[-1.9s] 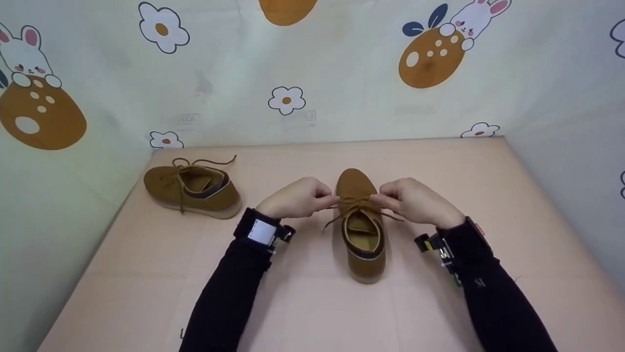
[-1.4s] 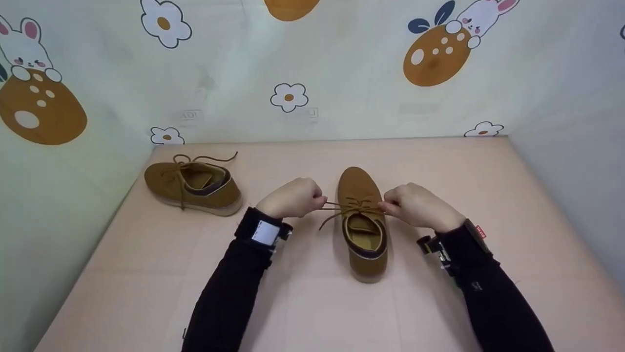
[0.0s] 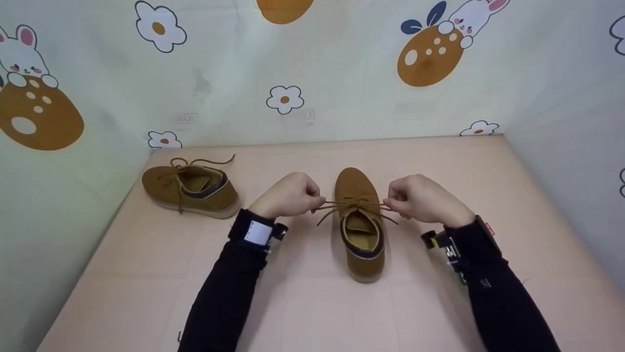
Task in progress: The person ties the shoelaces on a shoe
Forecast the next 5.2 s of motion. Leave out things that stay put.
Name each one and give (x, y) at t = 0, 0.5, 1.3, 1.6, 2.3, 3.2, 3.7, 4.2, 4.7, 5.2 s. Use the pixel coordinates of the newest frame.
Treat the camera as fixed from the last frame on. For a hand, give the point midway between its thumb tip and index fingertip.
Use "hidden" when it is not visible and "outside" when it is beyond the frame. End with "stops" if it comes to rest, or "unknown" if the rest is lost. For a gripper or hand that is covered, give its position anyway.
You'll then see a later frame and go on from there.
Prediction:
brown suede shoe: (359, 224) (359, 224) (359, 224) (359, 224) (359, 224) (359, 223) (386, 184) (417, 174) (417, 177) (413, 172)
brown shoelace: (357, 205) (357, 205) (357, 205) (357, 205) (357, 206) (359, 205) (384, 169) (416, 158) (415, 160) (410, 159)
left hand: (313, 209) (316, 209) (325, 207) (319, 209) (314, 221) (342, 232) (374, 194) (404, 181) (403, 175) (368, 164)
right hand: (387, 210) (385, 208) (384, 211) (386, 216) (387, 219) (373, 237) (397, 192) (426, 179) (428, 178) (441, 166)

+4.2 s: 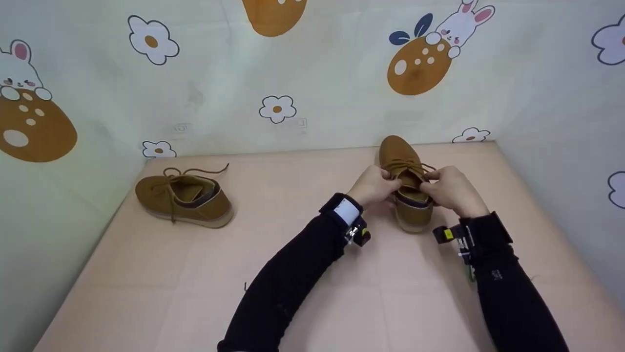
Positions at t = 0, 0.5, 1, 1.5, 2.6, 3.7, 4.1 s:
brown suede shoe: (185, 199) (185, 199) (185, 199) (185, 199) (190, 199) (338, 231) (342, 236)
brown shoelace: (173, 179) (173, 179) (173, 179) (173, 179) (173, 179) (334, 201) (340, 210)
left hand: (395, 190) (395, 183) (359, 172) (239, 157) (161, 189) (315, 212) (323, 219)
right hand: (417, 186) (419, 186) (431, 174) (423, 173) (408, 178) (357, 214) (358, 219)

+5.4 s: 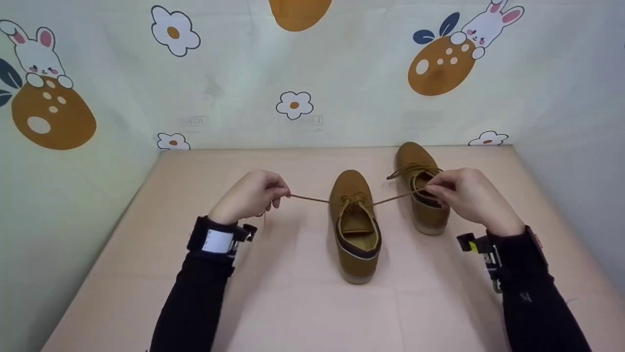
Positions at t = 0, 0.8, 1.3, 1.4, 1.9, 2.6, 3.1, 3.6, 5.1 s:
brown shoelace: (353, 200) (353, 201) (353, 202) (353, 201) (354, 203) (365, 199) (374, 200) (370, 200) (356, 196)
left hand: (285, 198) (323, 222) (320, 219) (314, 217) (301, 213) (392, 147) (389, 166) (328, 172) (346, 195)
right hand: (423, 194) (418, 199) (418, 207) (426, 204) (443, 199) (441, 202) (444, 205) (443, 200) (371, 201)

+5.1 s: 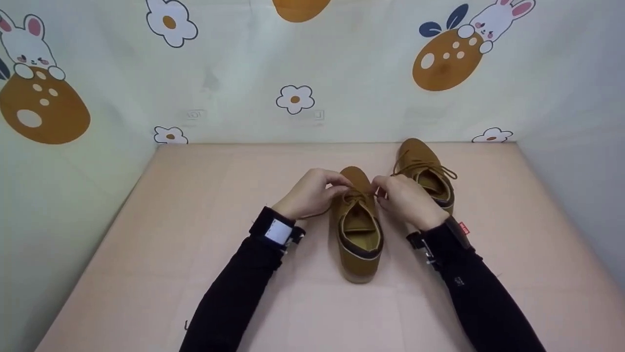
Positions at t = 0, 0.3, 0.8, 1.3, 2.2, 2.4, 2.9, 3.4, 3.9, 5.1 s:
right hand: (373, 198) (391, 179) (461, 159) (442, 178) (368, 200) (364, 202) (369, 202) (368, 210) (407, 200) (368, 208)

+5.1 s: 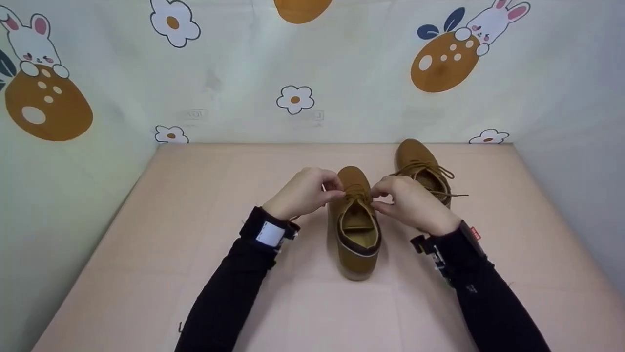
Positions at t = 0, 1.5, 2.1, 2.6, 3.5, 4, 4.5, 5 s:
brown shoelace: (357, 197) (355, 201) (354, 203) (354, 201) (356, 200) (358, 201) (359, 199) (344, 179)
left hand: (340, 198) (316, 207) (305, 212) (307, 201) (335, 190) (345, 206) stops
right hand: (367, 206) (402, 205) (407, 209) (409, 205) (408, 207) (426, 208) (441, 179) (330, 144)

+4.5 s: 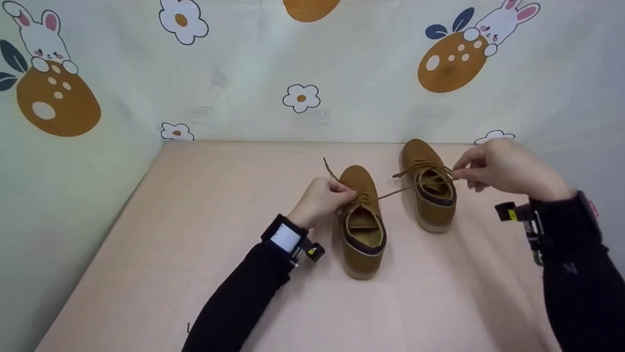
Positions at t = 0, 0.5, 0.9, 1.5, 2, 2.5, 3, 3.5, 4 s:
brown shoelace: (364, 198) (350, 178) (352, 193) (346, 195) (343, 196) (342, 204) (342, 209) (346, 194) (349, 194)
left hand: (352, 200) (350, 201) (350, 200) (343, 196) (334, 209) (331, 235) (314, 259) (328, 205) (339, 200)
right hand: (447, 180) (336, 143) (330, 160) (348, 203) (357, 201) (359, 195) stops

